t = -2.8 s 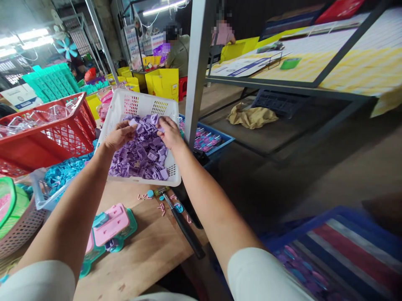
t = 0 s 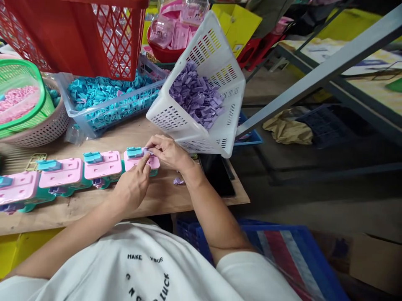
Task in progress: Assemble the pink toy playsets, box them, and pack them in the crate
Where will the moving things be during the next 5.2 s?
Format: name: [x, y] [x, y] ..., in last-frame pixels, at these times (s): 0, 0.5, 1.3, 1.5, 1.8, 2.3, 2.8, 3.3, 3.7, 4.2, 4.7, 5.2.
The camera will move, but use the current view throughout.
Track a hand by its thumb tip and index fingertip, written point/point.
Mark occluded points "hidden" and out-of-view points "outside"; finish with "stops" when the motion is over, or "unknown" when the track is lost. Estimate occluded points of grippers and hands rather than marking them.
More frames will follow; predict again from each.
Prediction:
purple plastic toy shelf: hidden [137, 181] [109, 152] [109, 155] [110, 155] [110, 161] stops
purple plastic toy shelf: hidden hidden hidden hidden hidden [178, 180] [117, 197] [63, 168] [69, 166] [70, 167] [68, 171] [68, 171]
purple plastic toy shelf: hidden hidden hidden hidden hidden hidden hidden hidden hidden hidden [169, 180] [130, 204]
left hand: [142, 178]/[150, 173] [137, 180]/[138, 172] [105, 155]/[106, 155] [109, 159]/[108, 157] [110, 159]/[109, 157] [110, 156]/[107, 142] [115, 210]/[123, 195] [60, 169]/[60, 166] [68, 171]/[68, 166] [69, 171]/[71, 168] [64, 162]/[62, 154] [158, 201]/[158, 189]
right hand: [148, 149]/[146, 153] [145, 166]/[140, 162] [110, 153]/[111, 153] [109, 152]/[110, 154] [110, 152]/[110, 155] [177, 177]/[176, 173] [126, 198]/[116, 199] [69, 163]/[68, 166] [72, 164]/[72, 168] [70, 163]/[72, 170] [96, 163]/[90, 158] [172, 174]/[169, 173]

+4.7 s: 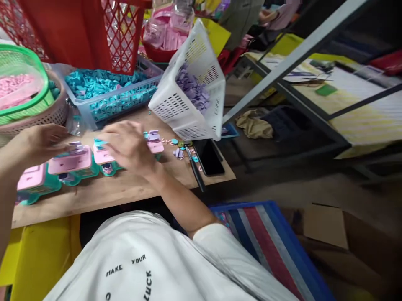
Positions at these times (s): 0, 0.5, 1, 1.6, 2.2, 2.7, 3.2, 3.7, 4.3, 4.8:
purple plastic toy shelf: [178, 154] [148, 176] [109, 204] [12, 181] [26, 175] [14, 169] [23, 177] stops
left hand: [75, 145]/[70, 139] [165, 180]/[162, 171] [114, 191]/[125, 190] [10, 170]/[25, 168] [30, 182]/[34, 174] [21, 175]/[16, 165] outside outside [13, 110]/[18, 110] outside
right hand: [111, 142]/[102, 139] [173, 158]/[169, 159] [121, 193]/[109, 193] [28, 172]/[32, 173] [27, 171]/[34, 172] [20, 169]/[23, 167] [81, 129]/[83, 134] [58, 116]/[67, 120] [38, 100]/[41, 105] [19, 129]/[19, 123]

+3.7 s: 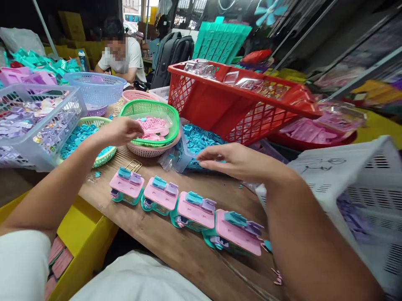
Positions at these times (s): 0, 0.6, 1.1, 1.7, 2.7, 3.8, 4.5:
left hand: [139, 138]/[144, 139] [156, 133]/[157, 133] [122, 125]/[126, 117] [137, 120]/[144, 116] [140, 124]/[136, 114] [136, 115]/[137, 114] [141, 117]/[142, 116]
right hand: [197, 162]/[195, 164] [176, 135]/[173, 137] [146, 142]/[147, 137] [157, 125]/[152, 125] [154, 143]/[151, 143] [151, 127]/[149, 122] [151, 118]/[148, 116]

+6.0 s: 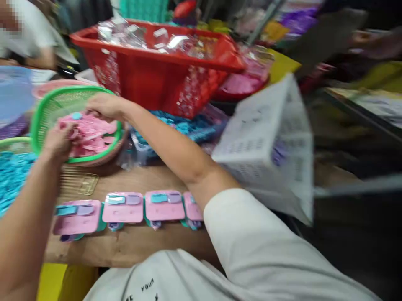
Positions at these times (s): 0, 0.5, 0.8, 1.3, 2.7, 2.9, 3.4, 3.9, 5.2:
round pink toy basin: hidden hidden hidden [214, 240] [209, 255] [208, 254] [210, 259] [204, 254] [212, 213]
tiny pink toy faucet: hidden hidden hidden [253, 255] [226, 261] [220, 258] [218, 258] [209, 252] hidden
left hand: [77, 125]/[79, 126] [215, 248]/[214, 243] [233, 244]/[233, 238] [219, 249]/[214, 239] [211, 254]/[209, 252] [214, 257]/[209, 253] [213, 260]/[212, 261] [209, 258]/[207, 259] [205, 232]/[212, 225]
right hand: [87, 109]/[88, 113] [246, 221]/[232, 215] [266, 228]/[252, 217] [250, 260]/[243, 246] [230, 267]/[224, 263] [224, 263]/[219, 260] [223, 263]/[220, 263] [214, 255]/[210, 254] [232, 228]/[222, 222]

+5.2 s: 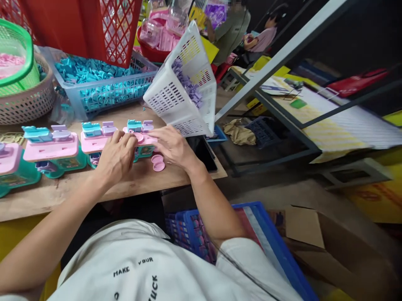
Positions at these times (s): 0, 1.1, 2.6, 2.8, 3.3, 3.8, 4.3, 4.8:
round pink toy basin: [159, 166] [135, 177] [105, 167] [89, 151] [98, 148] [95, 140] stops
round pink toy basin: [157, 159] [157, 159] [157, 159] [157, 159] [157, 159] [157, 159] [154, 165] [149, 173]
tiny pink toy faucet: hidden hidden hidden hidden hidden [165, 151] [174, 154] [154, 165]
left hand: [132, 149]/[138, 145] [136, 176]/[135, 178] [105, 165]/[110, 173] [73, 151]/[83, 145] [88, 155]/[95, 153] [134, 166]/[139, 162] [158, 162]/[158, 163] [156, 169]/[154, 174]
right hand: [153, 143]/[146, 140] [139, 173]/[137, 174] [110, 171]/[106, 169] [95, 151]/[94, 148] [94, 152]/[95, 151] [167, 147]/[163, 145] [173, 154]/[171, 158] [154, 163]/[150, 160]

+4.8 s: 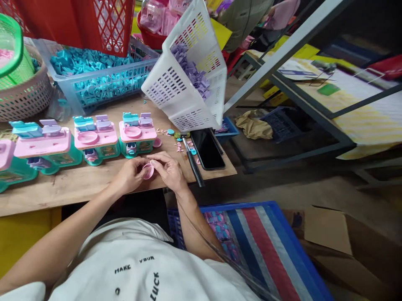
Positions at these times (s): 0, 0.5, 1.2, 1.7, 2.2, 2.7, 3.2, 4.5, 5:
round pink toy basin: [148, 171] [139, 168] [138, 168] [139, 168] [135, 169] [132, 167] [135, 168] [134, 169] [133, 172]
tiny pink toy faucet: [151, 162] [146, 162] [139, 163] [138, 164] [135, 165] [133, 163] [136, 165] stops
left hand: [153, 167]/[152, 172] [142, 165]/[138, 167] [138, 166]/[138, 168] [137, 166]/[138, 169] [134, 167]/[135, 170] [135, 164]/[135, 166] [135, 166]/[136, 169] [134, 167]/[133, 171] [134, 168]/[137, 171]
right hand: [152, 160]/[147, 158] [148, 163]/[148, 163] [143, 166]/[142, 166] [143, 165]/[143, 166] [140, 167]/[139, 169] [137, 164]/[137, 168] [140, 166]/[139, 173] [138, 168]/[137, 174] [136, 172]/[134, 176]

